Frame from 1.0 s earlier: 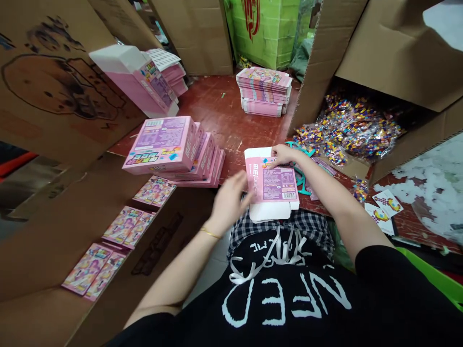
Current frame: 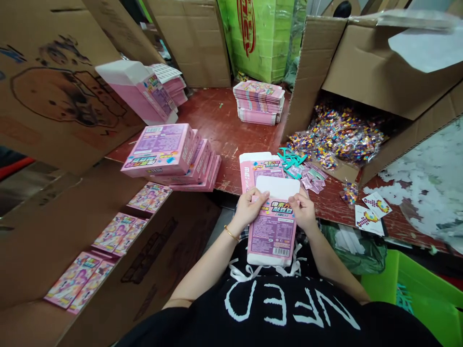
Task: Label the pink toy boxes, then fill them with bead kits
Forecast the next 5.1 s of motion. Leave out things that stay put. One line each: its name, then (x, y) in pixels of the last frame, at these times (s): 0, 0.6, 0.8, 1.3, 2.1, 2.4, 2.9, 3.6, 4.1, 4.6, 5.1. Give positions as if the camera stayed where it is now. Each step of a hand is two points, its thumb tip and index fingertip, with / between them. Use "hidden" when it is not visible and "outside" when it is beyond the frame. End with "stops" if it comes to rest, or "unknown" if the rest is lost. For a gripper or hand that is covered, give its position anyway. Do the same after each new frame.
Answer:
pink toy box: (273, 227) (273, 231) (273, 229) (298, 251) (276, 204) (260, 191) (265, 184) stops
bag of colorful beads: hidden hidden hidden hidden hidden hidden (325, 150) (318, 227) (313, 223) (318, 225) (312, 239)
white pattern card: (378, 204) (378, 204) (378, 204) (378, 204) (378, 204) (378, 204) (378, 204) (379, 196) (379, 191) (356, 199) (319, 212)
left hand: (270, 193)/(263, 195) (267, 199)/(263, 201) (267, 200)/(258, 198) (276, 245)/(276, 207) (279, 197)/(263, 179) (263, 183)/(244, 163) (294, 188)/(294, 170) (324, 236)/(319, 226) (322, 234)/(314, 226) (321, 225)/(318, 222) (324, 225)/(317, 220)
right hand: (287, 197)/(289, 199) (286, 194)/(286, 196) (284, 216)/(283, 196) (320, 219)/(301, 221) (302, 167)/(298, 165) (308, 139)/(313, 138) (322, 137)/(321, 136) (366, 186)/(366, 181) (379, 193)/(386, 196) unknown

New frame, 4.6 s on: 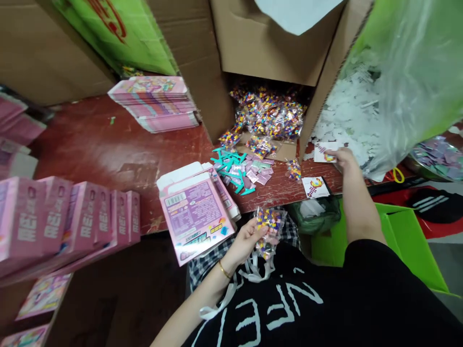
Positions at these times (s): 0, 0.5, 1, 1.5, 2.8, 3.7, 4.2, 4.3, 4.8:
pink toy box: (196, 216) (196, 216) (196, 216) (196, 216) (211, 269) (221, 265) (222, 268) (221, 268) (172, 244)
bag of colorful beads: (268, 227) (263, 250) (236, 252) (203, 256) hidden hidden hidden hidden hidden
white pattern card: (298, 180) (259, 219) (183, 229) (170, 235) (140, 239) hidden hidden hidden hidden
teal plastic tool: hidden hidden hidden (192, 235) (172, 214) hidden hidden hidden hidden
white plastic bead grid: hidden (269, 255) (208, 261) (212, 251) hidden hidden hidden hidden hidden
left hand: (269, 228)/(270, 222) (267, 232)/(265, 223) (196, 238)/(202, 223) (198, 233)/(202, 214) (192, 252)/(159, 228) (197, 250)/(188, 251) (181, 244)/(188, 244) (183, 245)/(192, 250) (108, 281)/(93, 252)

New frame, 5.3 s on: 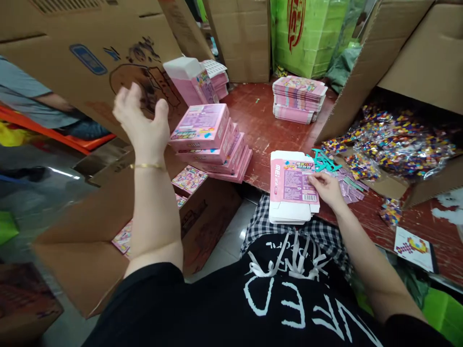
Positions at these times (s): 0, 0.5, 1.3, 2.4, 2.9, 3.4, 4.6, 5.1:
pink toy box: (293, 185) (300, 184) (312, 234) (309, 187) (336, 255) (307, 226) (290, 186) (290, 186)
white pattern card: (414, 249) (414, 249) (414, 249) (414, 249) (414, 249) (414, 249) hidden (400, 239)
left hand: (182, 108)/(161, 93) (294, 205)/(274, 177) (308, 200)/(297, 205) (274, 172)/(267, 174) (319, 253)/(318, 234) (309, 225)/(300, 204) (357, 251)/(343, 241) (354, 255)/(349, 243)
right hand: (308, 177)/(308, 179) (295, 162)/(301, 163) (322, 203)/(317, 206) (343, 227)/(339, 199) (337, 198)/(330, 203) (354, 176)/(347, 183) unknown

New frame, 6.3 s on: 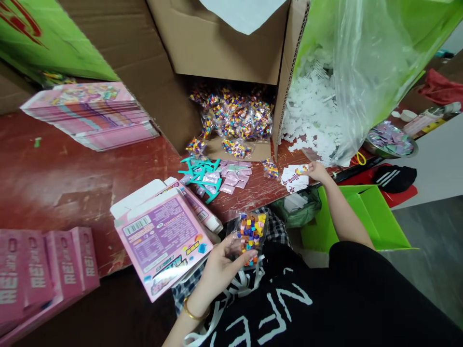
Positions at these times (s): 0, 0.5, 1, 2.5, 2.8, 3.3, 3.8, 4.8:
pink toy box: (163, 241) (163, 241) (163, 241) (163, 241) (163, 241) (167, 243) (181, 268) (206, 295)
bag of colorful beads: (251, 238) (251, 238) (247, 227) hidden hidden hidden hidden hidden
white pattern card: (299, 173) (323, 157) (327, 140) (207, 249) (208, 261) (162, 204) (133, 232) hidden
teal plastic tool: hidden hidden hidden (195, 252) (197, 258) (161, 191) (123, 223) hidden
white plastic bead grid: hidden hidden (321, 154) (218, 285) (219, 292) (174, 224) (121, 207) hidden
left hand: (255, 252)/(247, 248) (256, 251)/(250, 247) (245, 226)/(248, 224) (206, 271)/(188, 241) (213, 271)/(197, 242) (153, 265)/(103, 260) (167, 267)/(105, 264) (177, 281)/(174, 282)
right hand: (303, 173)/(306, 172) (325, 153)/(334, 151) (329, 140)/(332, 139) (191, 223)/(196, 219) (191, 246)/(184, 231) (150, 190)/(162, 180) (115, 242)/(118, 225) (204, 257)/(207, 246)

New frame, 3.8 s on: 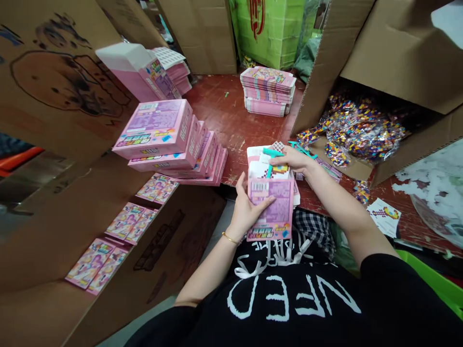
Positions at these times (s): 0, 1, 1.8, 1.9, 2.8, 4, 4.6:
pink toy box: (270, 207) (286, 236) (286, 235) (285, 236) (143, 116) stops
pink toy box: hidden (273, 185) (273, 185) (273, 185) (273, 185) (286, 224) (286, 231)
left hand: (274, 199)/(248, 173) (281, 213)/(273, 212) (286, 214)/(275, 202) (286, 211)/(272, 195) (81, 94)/(51, 82) (278, 208)/(268, 185) (278, 194)/(273, 189)
right hand: (268, 165)/(265, 157) (303, 212)/(301, 207) (301, 212)/(299, 206) (302, 221)/(299, 210) (291, 189)/(288, 187) (303, 200)/(303, 187) (300, 195)/(301, 196)

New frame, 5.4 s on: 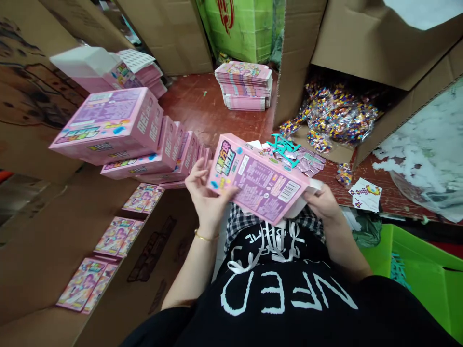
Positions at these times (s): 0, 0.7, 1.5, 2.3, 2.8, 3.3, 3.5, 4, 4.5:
pink toy box: (259, 181) (267, 208) (253, 175) stops
bag of colorful beads: hidden (319, 141) (319, 135) (314, 212) (313, 209) (317, 196) (319, 190) (301, 213) (278, 213)
white pattern card: (366, 193) (366, 193) (366, 193) (363, 187) (414, 171) (402, 177) (396, 180) (304, 193) (282, 191)
white plastic bead grid: hidden hidden hidden hidden hidden hidden (401, 198) (302, 170) (280, 169)
left hand: (235, 187)/(206, 170) (271, 208)/(254, 183) (252, 168)/(227, 150) (320, 214)/(315, 207) (320, 211)/(314, 204) (319, 194)/(315, 193) (316, 185)/(316, 187) (308, 197)/(300, 187) (285, 196)/(279, 182)
right hand: (301, 196)/(295, 189) (292, 146)/(296, 150) (320, 139)/(326, 134) (366, 186)/(375, 183) (418, 170)/(420, 173) unknown

